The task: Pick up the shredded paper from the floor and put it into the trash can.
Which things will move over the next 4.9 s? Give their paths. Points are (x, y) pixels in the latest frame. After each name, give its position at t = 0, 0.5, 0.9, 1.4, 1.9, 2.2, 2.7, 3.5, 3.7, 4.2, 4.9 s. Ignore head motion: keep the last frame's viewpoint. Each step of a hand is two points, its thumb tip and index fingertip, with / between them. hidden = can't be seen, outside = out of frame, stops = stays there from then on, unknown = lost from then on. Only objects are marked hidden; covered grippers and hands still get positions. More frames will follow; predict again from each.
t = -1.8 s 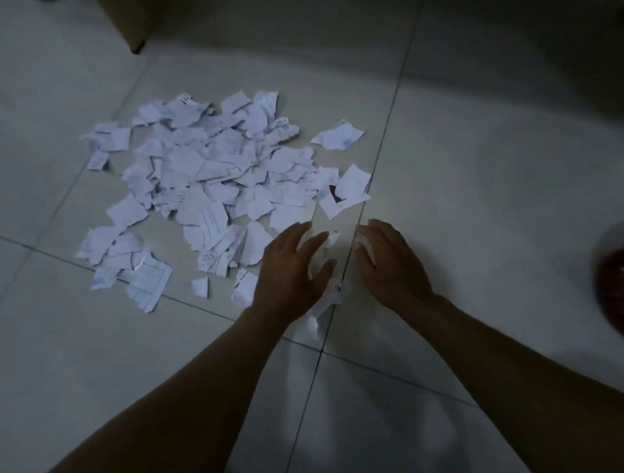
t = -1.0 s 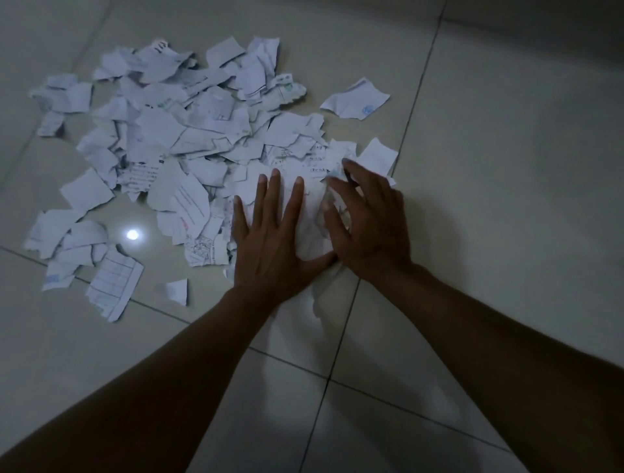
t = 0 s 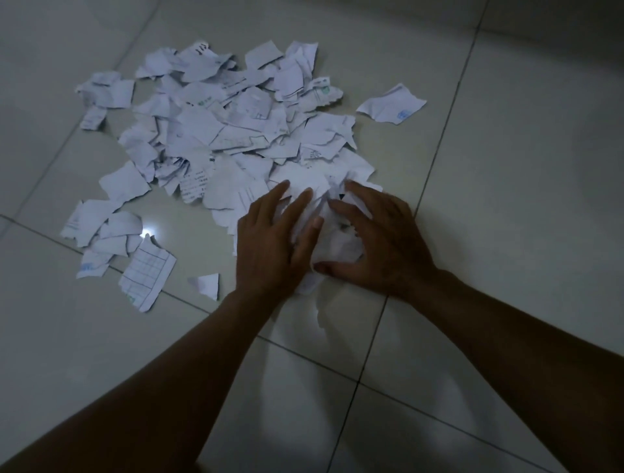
bunch of torn white paper: (322, 219) (310, 223) (312, 231) (351, 205) (550, 154) outside hidden hidden hidden hidden hidden
left hand: (316, 217)/(303, 187) (315, 229)/(299, 204) (306, 224)/(300, 237) (338, 174)/(319, 223) (538, 109)/(474, 165) outside unknown
right hand: (319, 266)/(336, 196) (305, 267)/(319, 188) (315, 253)/(336, 225) (343, 225)/(351, 203) (516, 182)/(511, 177) outside unknown

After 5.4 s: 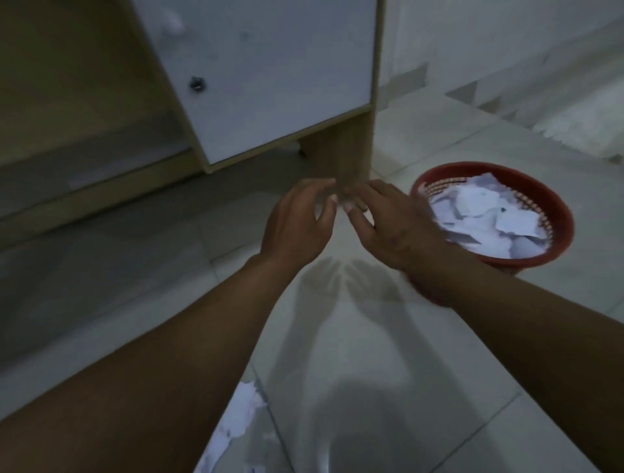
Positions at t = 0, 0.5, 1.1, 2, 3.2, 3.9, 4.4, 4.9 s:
bunch of torn white paper: hidden hidden (85, 461) outside outside outside (77, 453) (163, 317)
left hand: (331, 198)/(331, 183) (137, 312)/(141, 300) (86, 466)/(64, 460) outside outside outside outside/(69, 470) (137, 338)/(149, 331)
right hand: (349, 205)/(348, 193) (159, 301)/(162, 288) (110, 456)/(90, 430) outside/(99, 460) outside/(137, 464) (138, 449)/(142, 443) (120, 414)/(132, 407) (205, 292)/(218, 291)

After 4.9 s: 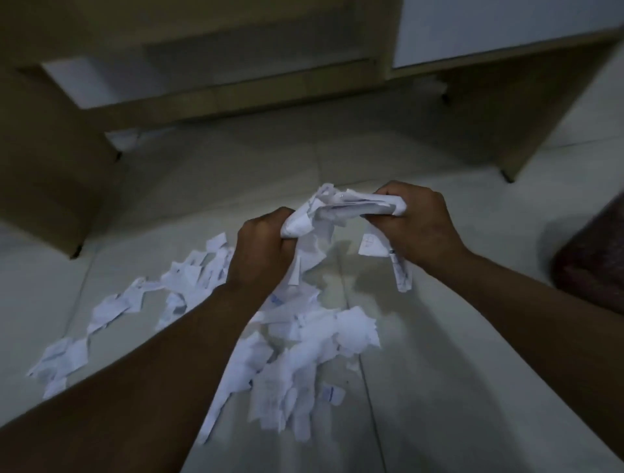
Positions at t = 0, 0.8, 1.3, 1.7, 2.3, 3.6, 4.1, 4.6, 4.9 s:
bunch of torn white paper: (327, 215) outside outside (608, 202) (609, 222) (603, 227) outside outside hidden
left hand: (285, 229)/(293, 227) outside outside outside outside outside outside (394, 150)/(396, 137) (298, 203)/(297, 196)
right hand: (362, 206)/(373, 210) outside outside outside outside outside outside (432, 152)/(426, 137) (326, 198)/(319, 187)

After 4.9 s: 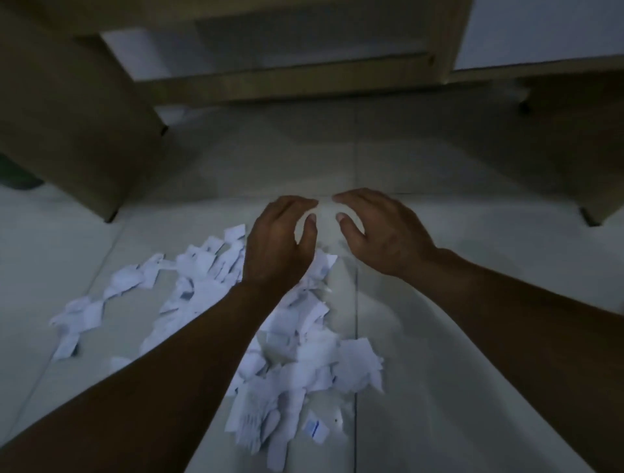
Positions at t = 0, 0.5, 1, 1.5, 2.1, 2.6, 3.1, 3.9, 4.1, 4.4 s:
bunch of torn white paper: (302, 361) (302, 361) (296, 372) (281, 379) (288, 382) (286, 375) (287, 384) (282, 373) (293, 356) (351, 315)
left hand: (309, 218)/(311, 208) (264, 321)/(259, 309) (274, 392)/(253, 360) (273, 394)/(235, 357) (293, 419)/(246, 351) (291, 384)/(263, 355) (289, 400)/(264, 360) (267, 358)/(266, 375) (277, 336)/(264, 370) (339, 293)/(325, 327)
right hand: (342, 217)/(338, 201) (294, 315)/(291, 285) (312, 397)/(311, 340) (290, 428)/(282, 345) (305, 440)/(282, 348) (289, 427)/(283, 345) (287, 413)/(280, 353) (277, 376)/(292, 377) (288, 361)/(305, 367) (348, 334)/(369, 345)

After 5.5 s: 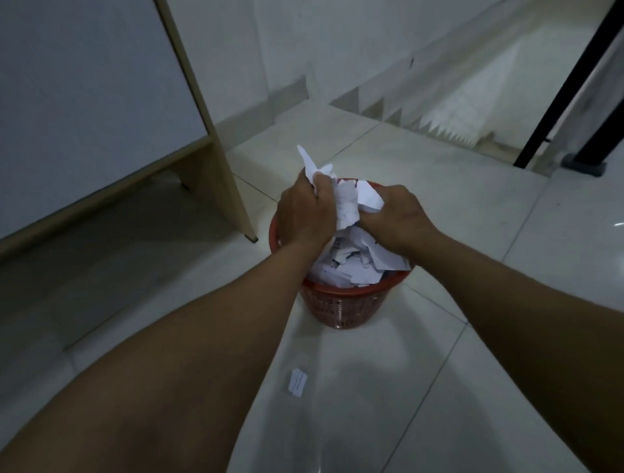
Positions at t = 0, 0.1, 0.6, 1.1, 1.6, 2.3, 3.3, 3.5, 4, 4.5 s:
bunch of torn white paper: (346, 205) (345, 210) (340, 231) (335, 246) (335, 246) (335, 246) (335, 246) hidden hidden hidden
small printed paper scrap: (297, 382) (297, 382) (297, 382) (297, 382) (297, 382) (304, 410) outside outside hidden hidden
left hand: (316, 173)/(324, 179) (314, 181)/(314, 174) (318, 189)/(313, 175) (299, 231)/(295, 207) (252, 354)/(257, 339) outside outside outside outside outside
right hand: (345, 206)/(346, 204) (349, 199)/(352, 203) (350, 196)/(367, 186) (313, 246)/(312, 228) (282, 359)/(276, 345) (305, 428)/(293, 413) outside outside outside outside

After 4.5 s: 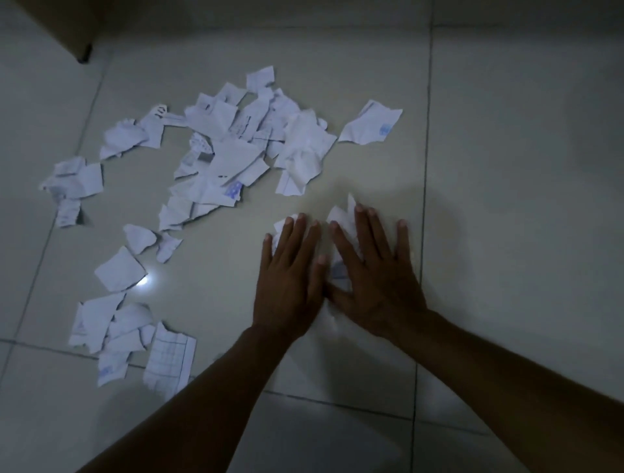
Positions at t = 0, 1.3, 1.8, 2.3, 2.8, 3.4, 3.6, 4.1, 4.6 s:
bunch of torn white paper: (244, 151) (287, 169) (304, 188) (309, 186) (312, 179) (309, 182) (310, 185) (323, 178) (393, 128)
left hand: (320, 254)/(314, 222) (266, 147)/(241, 120) (311, 166)/(289, 156) (309, 203)/(293, 143) (310, 188)/(292, 155) (298, 167)/(289, 163) (300, 166)/(290, 156) (296, 141)/(301, 162) (359, 43)/(372, 106)
right hand: (319, 283)/(337, 225) (298, 208)/(308, 137) (298, 205)/(306, 164) (317, 188)/(314, 172) (308, 198)/(315, 167) (306, 187)/(317, 149) (310, 187)/(323, 168) (330, 157)/(341, 164) (448, 65)/(456, 118)

